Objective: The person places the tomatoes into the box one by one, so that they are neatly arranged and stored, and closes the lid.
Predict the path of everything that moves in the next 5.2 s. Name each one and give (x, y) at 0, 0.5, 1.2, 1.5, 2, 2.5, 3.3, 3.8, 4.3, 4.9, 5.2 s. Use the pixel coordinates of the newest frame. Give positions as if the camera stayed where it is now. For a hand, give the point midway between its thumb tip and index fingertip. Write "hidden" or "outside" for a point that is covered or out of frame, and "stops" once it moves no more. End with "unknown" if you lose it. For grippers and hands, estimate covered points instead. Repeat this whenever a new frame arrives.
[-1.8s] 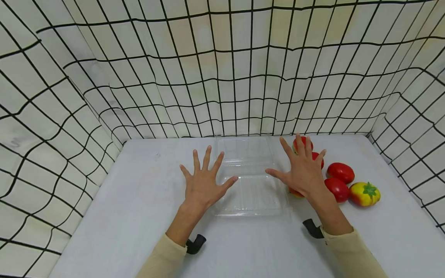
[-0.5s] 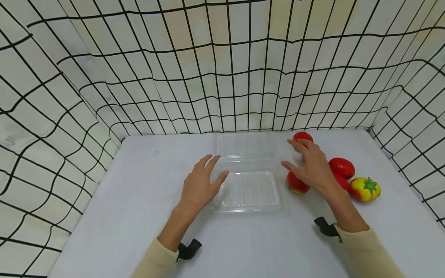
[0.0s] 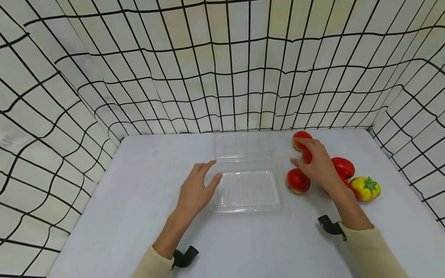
red and yellow toy tomato: (298, 181) (298, 181) (298, 181) (298, 181) (298, 180) (298, 174) (296, 155) (289, 153) (280, 158) (268, 163) (262, 164)
left hand: (210, 167) (209, 171) (209, 177) stops
right hand: (285, 151) (289, 150) (288, 163) (288, 170) (288, 179) (289, 173) (284, 153) (277, 152) (265, 158) (255, 159) (252, 159)

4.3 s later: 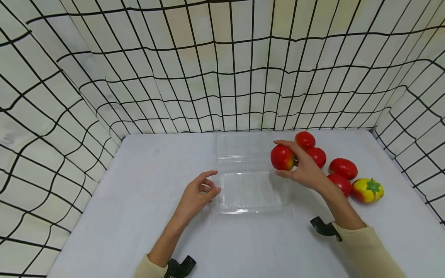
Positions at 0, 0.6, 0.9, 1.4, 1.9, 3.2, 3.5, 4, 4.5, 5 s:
red and yellow toy tomato: (283, 158) (270, 163) (265, 164) (255, 168) (246, 171) (233, 174) (231, 175) stops
right hand: (267, 158) (257, 159) (254, 159) (245, 167) (237, 169) (225, 172) (223, 174) (220, 174) (220, 175) (226, 171)

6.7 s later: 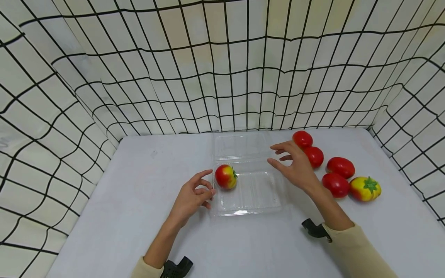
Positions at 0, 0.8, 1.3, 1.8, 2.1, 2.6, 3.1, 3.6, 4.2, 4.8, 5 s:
red and yellow toy tomato: (314, 158) (314, 158) (314, 158) (314, 158) (312, 157) (313, 157) (312, 157) (313, 156) (309, 151) (300, 151) (299, 151)
right hand: (261, 155) (276, 152) (288, 151) (297, 151) (300, 152) (303, 153) (301, 154) (301, 156) (300, 150) (291, 149) (289, 149)

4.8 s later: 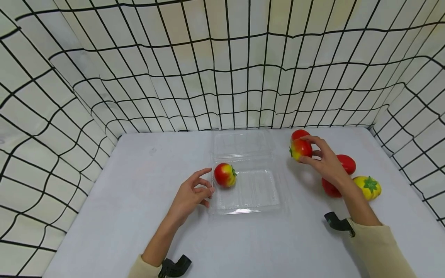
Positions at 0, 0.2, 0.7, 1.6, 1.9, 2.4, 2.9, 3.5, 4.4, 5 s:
red and yellow toy tomato: (301, 150) (300, 150) (292, 153) (277, 158) (272, 162) (265, 167) (260, 174) (249, 184) (234, 194) (229, 196)
right hand: (292, 148) (289, 148) (282, 151) (268, 158) (262, 161) (256, 164) (249, 173) (238, 183) (225, 190) (223, 191)

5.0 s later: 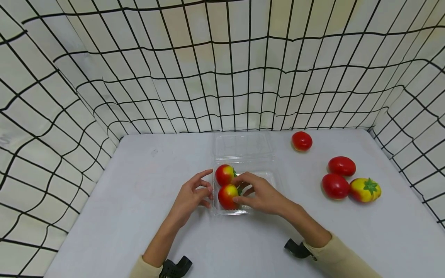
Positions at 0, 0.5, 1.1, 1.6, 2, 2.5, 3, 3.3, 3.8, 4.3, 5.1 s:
right hand: (224, 192) (221, 193) (219, 194) (233, 182) (250, 167) (267, 153) (275, 148) (279, 145) (288, 142) (292, 139) (292, 142)

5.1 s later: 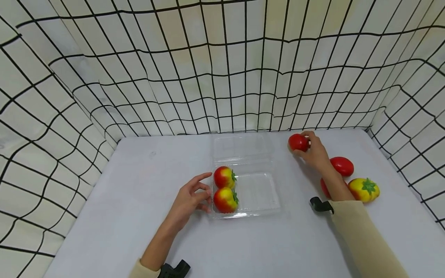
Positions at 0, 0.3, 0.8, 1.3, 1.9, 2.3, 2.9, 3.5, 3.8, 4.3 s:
red and yellow toy tomato: (299, 144) (297, 145) (293, 147) (287, 148) (272, 156) (266, 160) (257, 166) (253, 168) (250, 172) (248, 174)
right hand: (290, 143) (287, 144) (284, 143) (276, 144) (263, 154) (256, 158) (246, 164) (244, 167) (242, 170) (239, 172)

